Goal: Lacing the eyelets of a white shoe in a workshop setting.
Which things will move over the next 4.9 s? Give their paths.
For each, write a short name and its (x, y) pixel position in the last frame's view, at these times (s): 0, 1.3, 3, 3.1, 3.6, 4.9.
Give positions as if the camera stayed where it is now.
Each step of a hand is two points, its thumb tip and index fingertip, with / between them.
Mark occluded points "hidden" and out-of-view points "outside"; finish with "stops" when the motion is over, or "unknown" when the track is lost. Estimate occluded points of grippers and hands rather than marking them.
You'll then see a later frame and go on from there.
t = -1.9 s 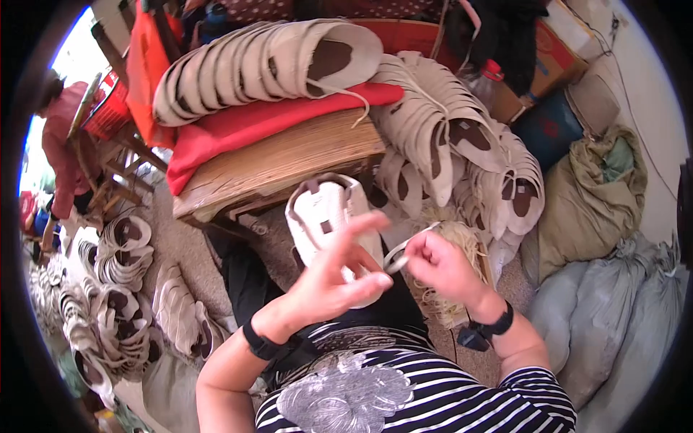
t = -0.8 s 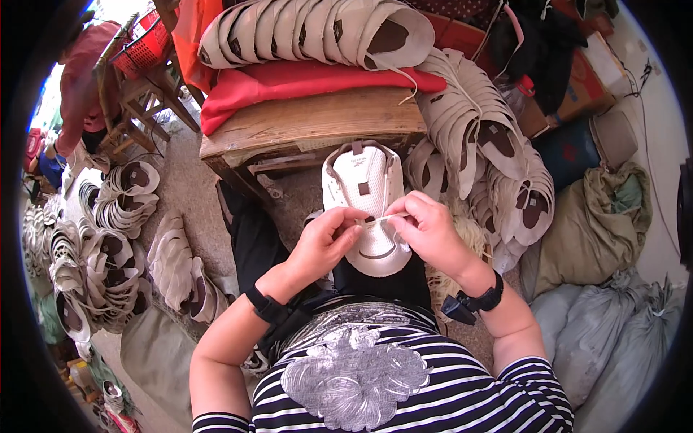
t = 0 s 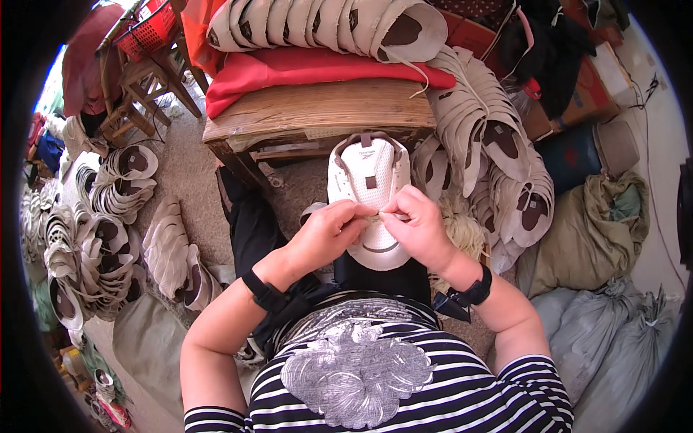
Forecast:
white shoelace: (378, 214) (323, 213) (375, 213) (376, 213) (375, 212) (373, 208)
left hand: (364, 224)/(374, 214) (181, 220)/(179, 216) (358, 227)/(353, 230) (357, 224)/(356, 233) (355, 220)/(348, 230) (362, 211)/(350, 207)
right hand: (384, 215)/(387, 216) (417, 221)/(420, 213) (398, 211)/(404, 216) (398, 214)/(405, 216) (397, 216)/(397, 207) (400, 212)/(393, 194)

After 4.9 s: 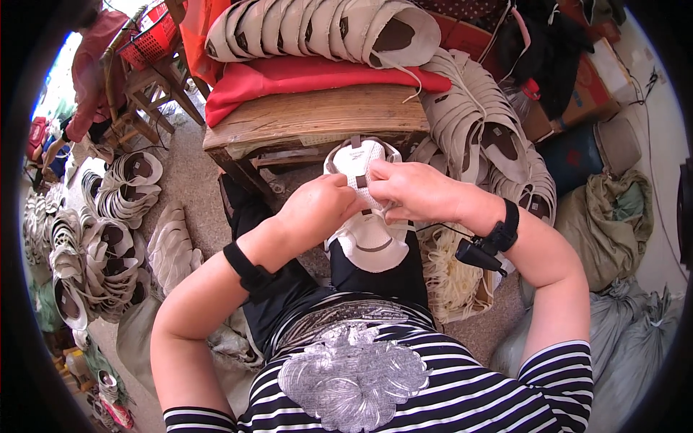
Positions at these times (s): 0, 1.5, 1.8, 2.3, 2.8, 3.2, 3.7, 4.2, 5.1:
white shoelace: (367, 212) (387, 196) (395, 186) (365, 183) (354, 198) (392, 202) (342, 183) (346, 210) (345, 205)
left hand: (357, 215)/(345, 211) (376, 203)/(376, 198) (378, 195)/(378, 194) (361, 174)/(361, 174) (345, 182)/(348, 174) (365, 200)/(389, 202) (293, 133)/(314, 208) (334, 222)/(326, 230) (278, 129)/(271, 169)
right hand: (394, 215)/(387, 197) (390, 191)/(399, 197) (395, 142)/(400, 153) (372, 179)/(367, 168) (365, 198)/(362, 196) (458, 193)/(440, 172) (407, 145)/(410, 136) (380, 224)/(386, 216) (387, 274)/(379, 254)

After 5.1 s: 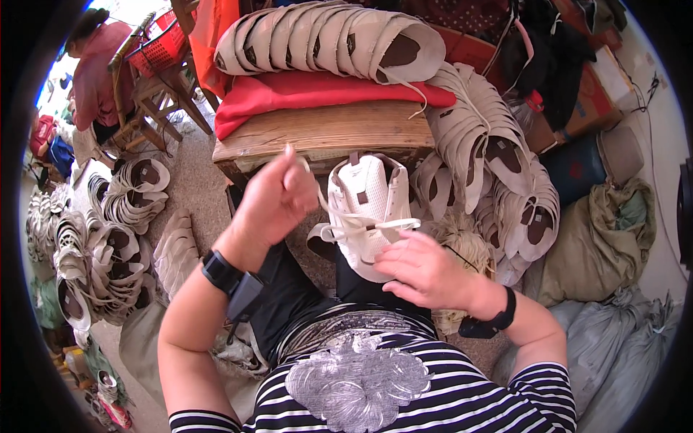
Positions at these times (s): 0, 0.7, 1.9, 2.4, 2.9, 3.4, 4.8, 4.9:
white shoelace: (352, 221) (328, 163) (318, 222) (290, 233) (286, 231) (294, 238) (371, 220) (372, 219)
left hand: (288, 145)/(281, 185) outside/(179, 98) (150, 205)/(160, 194) (171, 222)/(179, 216) (172, 227)/(182, 220) (173, 243)/(176, 238) (341, 219)/(350, 233) (344, 223)/(353, 237)
right hand: (392, 287)/(384, 268) (351, 185)/(342, 192) (384, 226)/(388, 220) (389, 229)/(390, 223) (386, 227)/(387, 223) (395, 230)/(398, 222) (396, 208)/(396, 211) (395, 211)/(397, 214)

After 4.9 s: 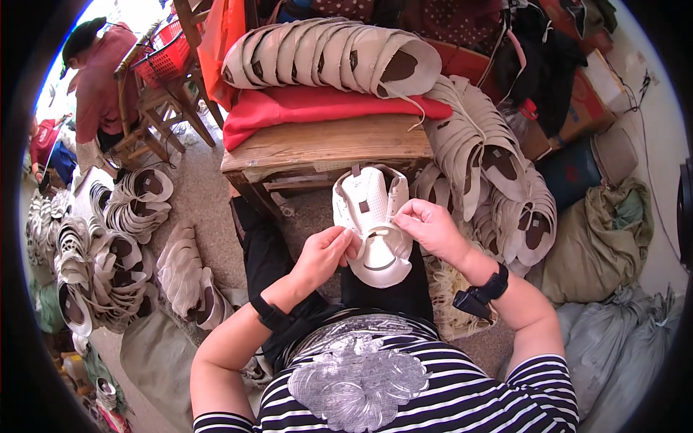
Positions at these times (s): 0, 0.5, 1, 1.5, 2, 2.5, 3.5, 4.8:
white shoe upper: (371, 225) (371, 225) (372, 224) (377, 228) (378, 221) (377, 221) (374, 222) (372, 209)
white shoelace: (375, 227) (373, 228) (373, 229) (375, 231) (384, 224) (386, 216) (408, 174) (401, 197)
left hand: (348, 231)/(357, 245) (350, 231)/(357, 249) (352, 228)/(338, 219) (360, 234)/(355, 222) (366, 212)/(361, 212) (381, 206)/(375, 209) (372, 187)/(396, 206) (405, 210)/(408, 254)
right hand: (397, 218)/(399, 222) (397, 222)/(406, 219) (395, 222)/(401, 221) (400, 219)/(394, 208) (394, 218)/(401, 212) (390, 216)/(401, 213) (551, 7)/(533, 13) (400, 219)/(405, 211)

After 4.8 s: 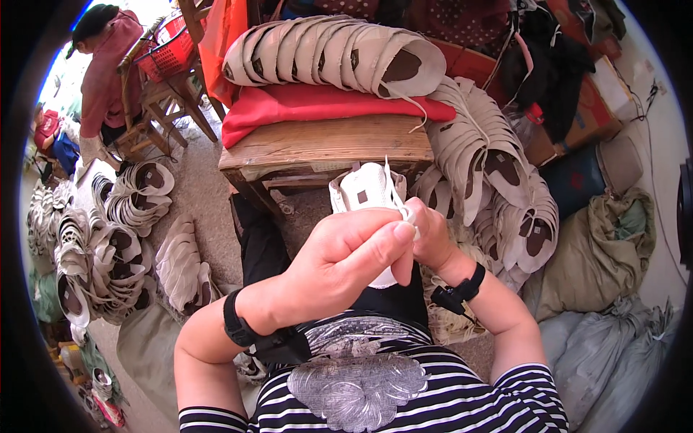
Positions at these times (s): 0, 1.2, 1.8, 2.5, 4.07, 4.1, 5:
white shoe upper: (369, 211) (372, 225) (372, 225) (372, 225) (370, 227) (370, 227) (363, 230)
white shoelace: (397, 202) (354, 215) (376, 218) (369, 221) (369, 223) (369, 223) (349, 231)
left hand: (396, 220)/(399, 264) (193, 191)/(200, 188) (173, 218)/(173, 208) (325, 210)/(328, 207) (349, 221)/(343, 219) (351, 216)/(345, 218) (317, 212)/(326, 222)
right hand: (397, 223)/(403, 215) (431, 170)/(424, 167) (561, 193)/(557, 186) (405, 209)/(404, 219) (387, 213)/(394, 208) (385, 211)/(392, 208) (370, 205)/(372, 202)

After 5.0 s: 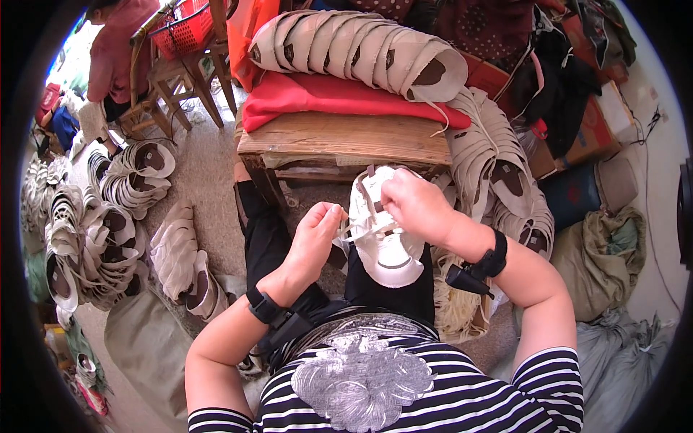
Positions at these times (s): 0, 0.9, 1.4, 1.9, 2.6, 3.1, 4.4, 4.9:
white shoelace: (368, 227) (361, 229) (366, 228) (382, 225) (392, 222) (385, 223) stops
left hand: (338, 206)/(345, 217) (341, 214)/(347, 210) (345, 211)/(345, 207) (357, 220)/(350, 218) (364, 222)/(364, 218) (366, 210)/(366, 207) stops
right hand: (390, 203)/(393, 200) (373, 205)/(368, 191) (379, 210)/(374, 198) (375, 272)/(379, 266) (386, 264)/(388, 258) (397, 212)/(399, 209) stops

